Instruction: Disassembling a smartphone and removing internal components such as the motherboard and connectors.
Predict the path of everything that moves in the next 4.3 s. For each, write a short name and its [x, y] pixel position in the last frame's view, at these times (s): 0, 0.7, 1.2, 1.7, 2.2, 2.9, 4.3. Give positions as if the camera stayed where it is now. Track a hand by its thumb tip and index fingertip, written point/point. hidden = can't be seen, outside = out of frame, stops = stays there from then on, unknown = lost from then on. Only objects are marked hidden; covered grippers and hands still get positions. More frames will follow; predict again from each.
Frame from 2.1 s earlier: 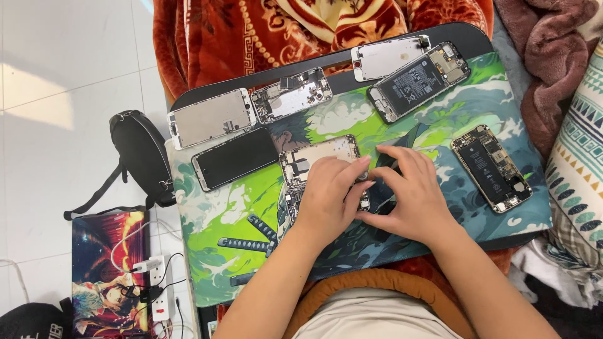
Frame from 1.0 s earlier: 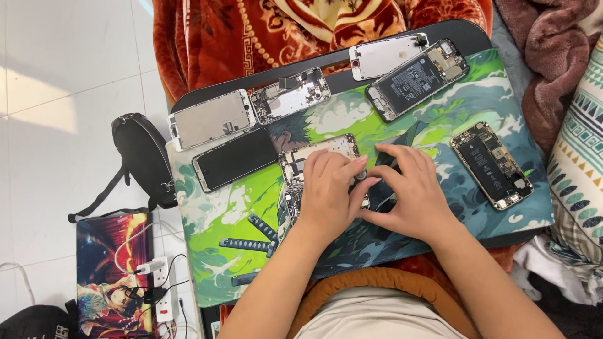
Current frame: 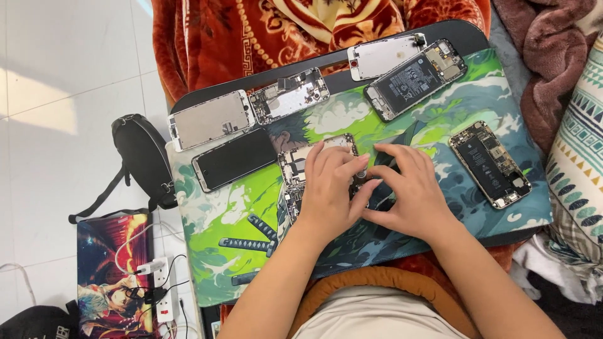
small silver precision screwdriver: [360, 175] [360, 176] [359, 176] [352, 163] [314, 149] [323, 151] [328, 153]
left hand: [374, 177]/[367, 154] [374, 180]/[368, 156] [371, 178]/[363, 160] [357, 170]/[351, 139] [317, 153]/[301, 124] [333, 161]/[300, 126] [340, 166]/[312, 129]
right hand: [358, 208]/[368, 175] [358, 207]/[369, 174] [360, 209]/[368, 174] [358, 211]/[367, 177] [357, 213]/[365, 179] [351, 175]/[351, 175] [353, 175]/[354, 174]

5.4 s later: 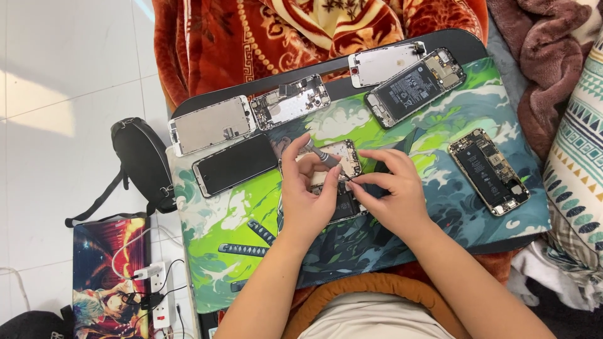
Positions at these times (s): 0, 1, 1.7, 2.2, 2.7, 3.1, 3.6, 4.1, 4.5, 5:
small silver precision screwdriver: [326, 158] [329, 160] [350, 174] [352, 175] [360, 187] hidden hidden hidden hidden hidden
left hand: [336, 171]/[307, 135] [340, 172]/[313, 137] [353, 189]/[342, 153] [354, 189]/[346, 154] [359, 194]/[365, 166] [371, 196]/[380, 178] [372, 201]/[386, 185] [383, 198]/[383, 186] [377, 193]/[376, 177] [374, 199]/[380, 184]
right hand: [354, 181]/[354, 180] [352, 187]/[354, 178] [358, 218]/[369, 186] stops

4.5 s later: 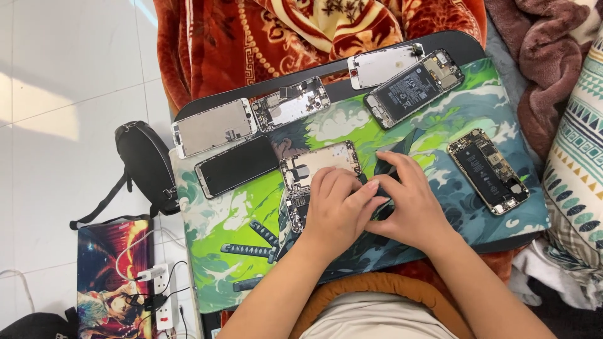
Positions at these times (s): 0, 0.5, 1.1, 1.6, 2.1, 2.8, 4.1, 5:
small silver precision screwdriver: hidden hidden hidden hidden [309, 156] [322, 154] [326, 161] [325, 161]
left hand: [378, 192]/[377, 177] [375, 198]/[381, 184] [381, 197]/[378, 179] [379, 193]/[378, 177] [315, 164]/[295, 138] [329, 163]/[309, 133] [336, 170]/[310, 137] [336, 170]/[306, 138]
right hand: [364, 215]/[370, 185] [362, 216]/[371, 185] [363, 215]/[373, 184] [362, 213]/[372, 184] [360, 219]/[370, 186] [359, 219]/[363, 170] [352, 184]/[352, 184] [353, 185]/[353, 183]

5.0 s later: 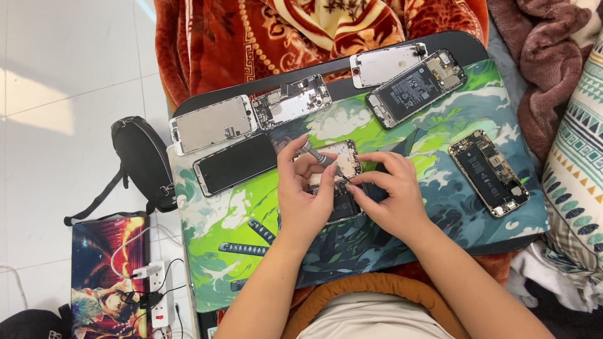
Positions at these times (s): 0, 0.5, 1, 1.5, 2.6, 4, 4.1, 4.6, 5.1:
small silver precision screwdriver: [323, 160] [295, 168] [290, 176] [294, 173] [309, 181] [311, 187] [310, 186] stops
left hand: [334, 170]/[304, 136] [306, 177]/[276, 151] [303, 184]/[275, 161] [306, 182]/[281, 158] [314, 186]/[305, 163] [319, 189]/[312, 173] [323, 189]/[313, 174] [321, 181]/[306, 167] [317, 184]/[307, 167]
right hand: [351, 185]/[351, 183] [367, 181]/[363, 187] unknown

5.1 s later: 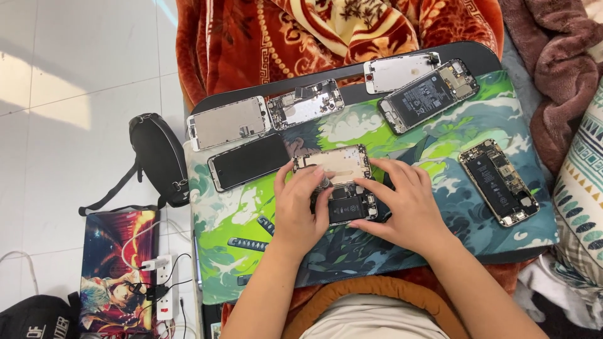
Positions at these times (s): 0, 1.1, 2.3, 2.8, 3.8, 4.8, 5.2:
left hand: [332, 184]/[324, 167] [337, 182]/[327, 163] [329, 181]/[309, 155] [331, 183]/[317, 159] [318, 204]/[330, 170] [326, 200]/[329, 166] [329, 199]/[330, 163]

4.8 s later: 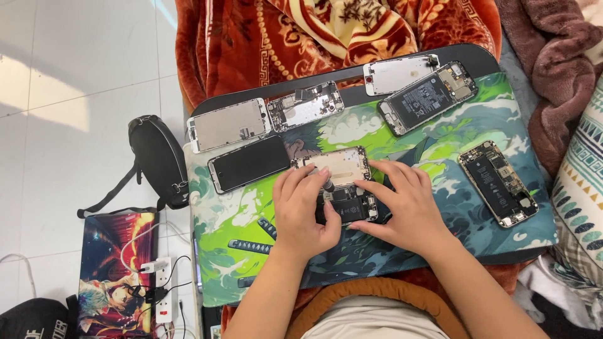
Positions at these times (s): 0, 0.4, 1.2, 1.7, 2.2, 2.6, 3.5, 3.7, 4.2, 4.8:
small silver precision screwdriver: [328, 185] [329, 183] [327, 180] [310, 175] [303, 173] [309, 174] hidden hidden hidden hidden
left hand: [325, 202]/[329, 167] [329, 200]/[330, 165] [326, 188]/[324, 162] [321, 186]/[296, 160] [314, 180]/[284, 157] [320, 182]/[293, 159] [347, 195]/[357, 176] [340, 210]/[364, 181] [333, 211]/[350, 174] [342, 216]/[354, 176]
right hand: [354, 224]/[355, 184] [354, 224]/[355, 184] [353, 224]/[355, 184] [345, 204]/[346, 187] [331, 177]/[331, 177] [360, 195]/[358, 180] [359, 226]/[359, 184] stops

